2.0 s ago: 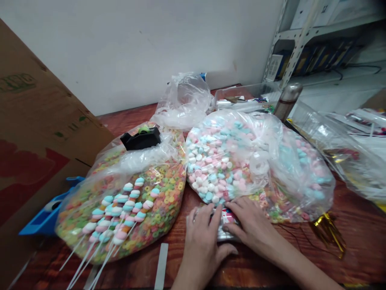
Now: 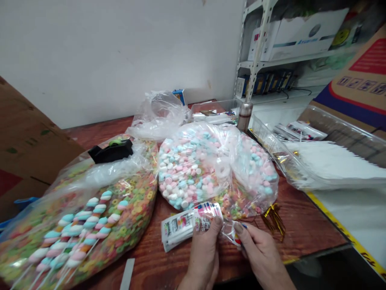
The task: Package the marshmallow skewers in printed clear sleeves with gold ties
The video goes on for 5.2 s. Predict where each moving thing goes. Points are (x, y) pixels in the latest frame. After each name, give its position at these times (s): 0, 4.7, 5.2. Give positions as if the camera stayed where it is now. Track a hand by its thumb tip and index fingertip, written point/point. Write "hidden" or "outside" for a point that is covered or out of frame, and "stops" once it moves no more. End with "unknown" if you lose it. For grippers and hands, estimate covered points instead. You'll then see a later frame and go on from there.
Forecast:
printed clear sleeve: (218, 224) (195, 215) (199, 211)
left hand: (219, 215)/(216, 216) (194, 204)/(192, 203) (200, 197)/(199, 200)

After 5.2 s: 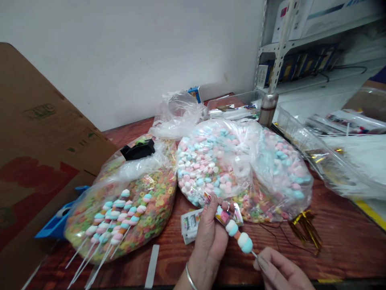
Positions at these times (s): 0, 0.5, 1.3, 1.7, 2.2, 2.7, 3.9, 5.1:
printed clear sleeve: (216, 209) (219, 208) (223, 210) (222, 206) (221, 204) (223, 206) (225, 204) (225, 209)
pastel marshmallow skewer: hidden (235, 225) (236, 226) (235, 223) (234, 221) (232, 218) (234, 215) (236, 222)
left hand: (217, 195)/(216, 198) (220, 196)/(221, 199) (220, 195)/(225, 203) (220, 193)/(226, 201) (219, 192)/(224, 198) (222, 195)/(228, 201) (234, 201)/(239, 205) (216, 192)/(225, 199)

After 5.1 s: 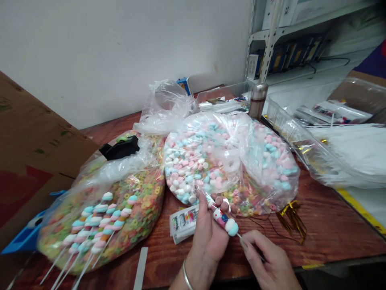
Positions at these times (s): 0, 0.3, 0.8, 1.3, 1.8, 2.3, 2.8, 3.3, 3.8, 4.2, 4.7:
printed clear sleeve: (213, 209) (215, 208) (217, 206) (219, 208) (219, 211) (222, 212) (217, 206) (216, 210) (222, 204) (230, 208) (234, 201)
pastel marshmallow skewer: (224, 221) (225, 222) (226, 217) (228, 218) (226, 220) (226, 219) (223, 209) (221, 215) (227, 209) (232, 210) (234, 203)
left hand: (204, 191)/(213, 199) (209, 193)/(218, 201) (212, 195)/(221, 200) (215, 195)/(224, 196) (209, 192)/(218, 199) (214, 194)/(222, 202) (215, 196)/(222, 194) (209, 188)/(213, 194) (219, 191)/(220, 194) (230, 196)/(234, 200) (243, 208)/(248, 207)
right hand: (244, 244)/(243, 254) (244, 246)/(238, 246) (243, 244)/(242, 259) (250, 237)/(259, 264) (245, 241)/(249, 269) (238, 242)/(243, 263) (241, 228)/(239, 240) (246, 233)/(245, 256) (251, 242)/(245, 240) (248, 234)/(243, 243) (245, 216)/(238, 218)

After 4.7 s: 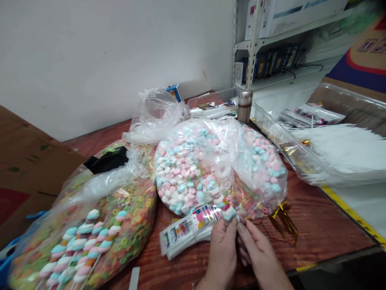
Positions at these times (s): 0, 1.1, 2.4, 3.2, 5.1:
printed clear sleeve: (227, 209) (223, 215) (246, 215) (234, 203) outside
pastel marshmallow skewer: (227, 211) (224, 217) (246, 216) (234, 204) outside
gold twist tie: hidden (238, 249) (231, 221) (238, 224) hidden
left hand: (235, 217)/(241, 215) (235, 233)/(239, 234) (226, 236)/(233, 224) (234, 222)/(235, 223) outside/(234, 278)
right hand: (238, 225)/(232, 227) (250, 249)/(248, 255) (238, 242)/(236, 251) (239, 228)/(237, 226) unknown

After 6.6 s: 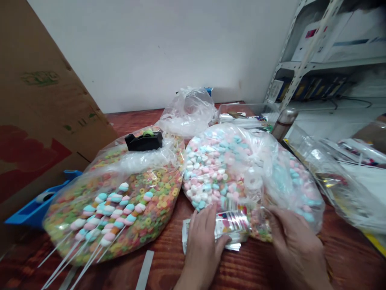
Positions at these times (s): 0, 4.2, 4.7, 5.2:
printed clear sleeve: (236, 220) (233, 243) (243, 233) (254, 235)
pastel marshmallow skewer: (141, 207) hidden (244, 249) (248, 247)
left hand: (225, 237)/(219, 209) (218, 216)/(218, 216) (234, 210)/(233, 215) (240, 211)/(239, 215)

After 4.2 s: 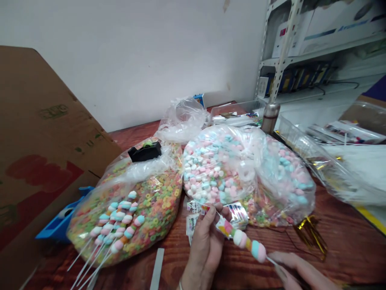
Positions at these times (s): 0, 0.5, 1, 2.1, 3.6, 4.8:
printed clear sleeve: (220, 222) (226, 214) (232, 216) (241, 215) (250, 207) (239, 210)
pastel marshmallow skewer: hidden (243, 233) (248, 232) (242, 218) (251, 210) (237, 210)
left hand: (214, 207)/(214, 206) (227, 200)/(227, 205) (233, 200)/(232, 204) (238, 202)/(248, 212) (262, 224)/(268, 225) (242, 222)/(245, 219)

